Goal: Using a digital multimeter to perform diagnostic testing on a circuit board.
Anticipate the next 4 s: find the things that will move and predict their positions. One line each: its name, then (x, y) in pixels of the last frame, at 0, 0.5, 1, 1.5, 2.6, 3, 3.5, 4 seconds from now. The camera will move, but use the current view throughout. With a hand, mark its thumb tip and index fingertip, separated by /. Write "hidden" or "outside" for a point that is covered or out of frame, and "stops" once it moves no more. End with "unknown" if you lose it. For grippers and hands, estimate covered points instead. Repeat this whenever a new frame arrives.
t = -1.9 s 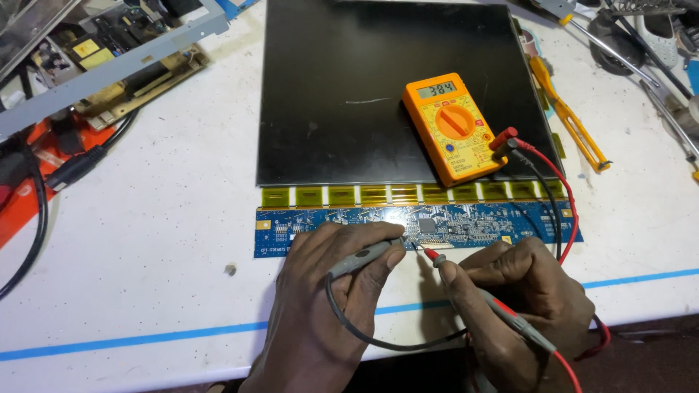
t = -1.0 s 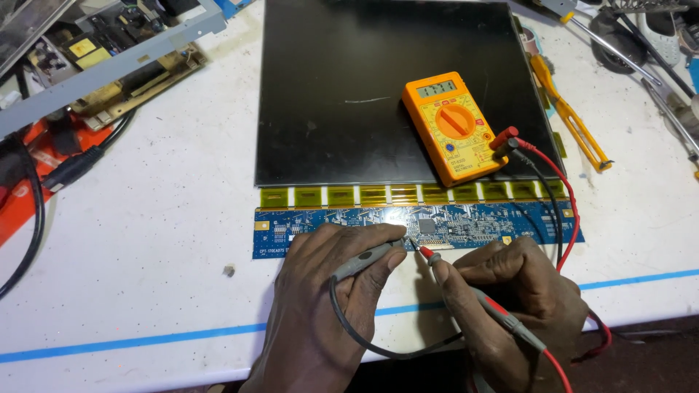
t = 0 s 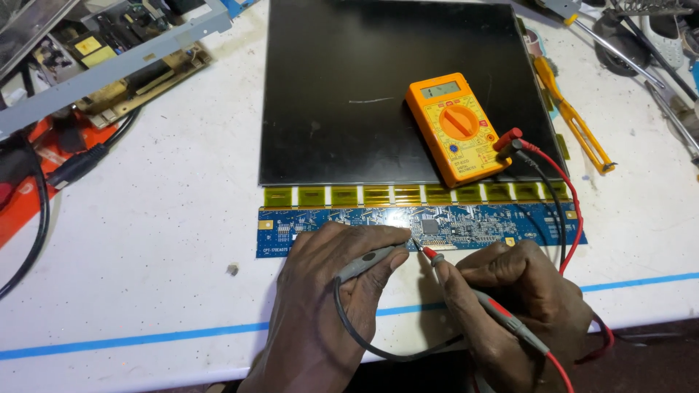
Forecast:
grey multimeter probe with black lead: (369, 261) (365, 258) (367, 259) (368, 267) (367, 262) (372, 265) (374, 263) (440, 203)
red and grey multimeter probe with red lead: (487, 302) (484, 295) (481, 294) (480, 299) (484, 298) (484, 299) (485, 298) (539, 258)
left hand: (405, 254)/(409, 237) (397, 250)/(401, 227) (398, 252)/(404, 228) (401, 255)/(406, 234) (400, 253)/(406, 234) (404, 256)/(411, 235) (406, 258)/(413, 236) (477, 220)/(489, 199)
right hand: (442, 261)/(471, 292) (442, 260)/(469, 280) (438, 260)/(464, 280) (436, 272)/(459, 291) (439, 267)/(464, 289) (438, 267)/(471, 295) (444, 267)/(469, 285) (502, 238)/(514, 230)

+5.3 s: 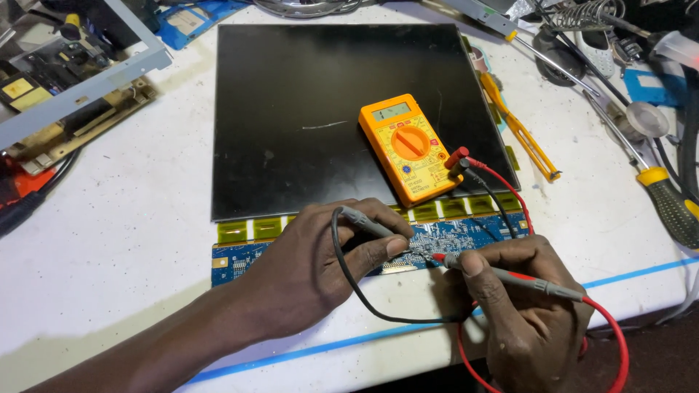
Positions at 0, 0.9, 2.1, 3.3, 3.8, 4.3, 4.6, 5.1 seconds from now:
red and grey multimeter probe with red lead: (507, 276) (504, 274) (503, 275) (505, 280) (509, 288) (505, 287) (504, 286) (500, 295)
left hand: (405, 240)/(415, 244) (407, 248)/(413, 248) (408, 254)/(416, 248) (409, 253)/(416, 247) (404, 242)/(405, 250) (409, 250)/(411, 255) (409, 249)/(410, 258) (410, 250)/(406, 260)
right hand: (472, 255)/(473, 267) (468, 252)/(468, 267) (468, 252)/(466, 268) (470, 254)/(467, 270) (474, 259)/(472, 274) (469, 260)/(469, 276) (464, 261)/(465, 276) (456, 275)/(458, 271)

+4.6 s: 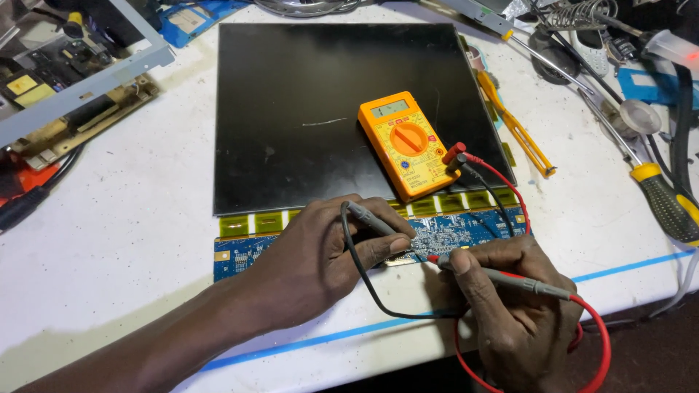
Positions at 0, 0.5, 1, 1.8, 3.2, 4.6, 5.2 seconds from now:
left hand: (409, 240)/(410, 250) (411, 241)/(406, 252) (410, 238)/(411, 245) (413, 243)/(409, 251) (414, 242)/(423, 231) stops
right hand: (463, 253)/(463, 268) (454, 267)/(457, 264) (466, 261)/(466, 269) (457, 260)/(460, 266) (470, 250)/(471, 252) (468, 260)/(468, 257) (465, 256)/(464, 259)

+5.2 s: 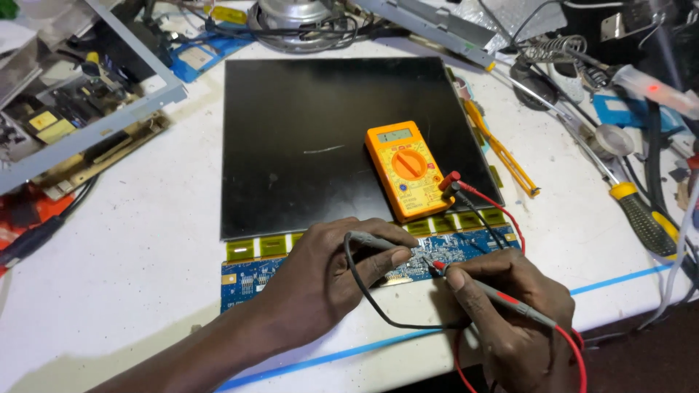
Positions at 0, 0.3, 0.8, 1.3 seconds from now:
grey multimeter probe with black lead: (377, 242) (367, 224) (303, 195) (281, 162)
red and grey multimeter probe with red lead: (496, 295) (488, 283) (414, 199) (411, 79)
left hand: (408, 253)/(418, 251) (397, 231)/(409, 225) (344, 202)/(369, 165) (285, 142)/(308, 123)
right hand: (457, 273)/(456, 275) (450, 266)/(457, 262) (445, 219)/(417, 178) (405, 82)/(417, 29)

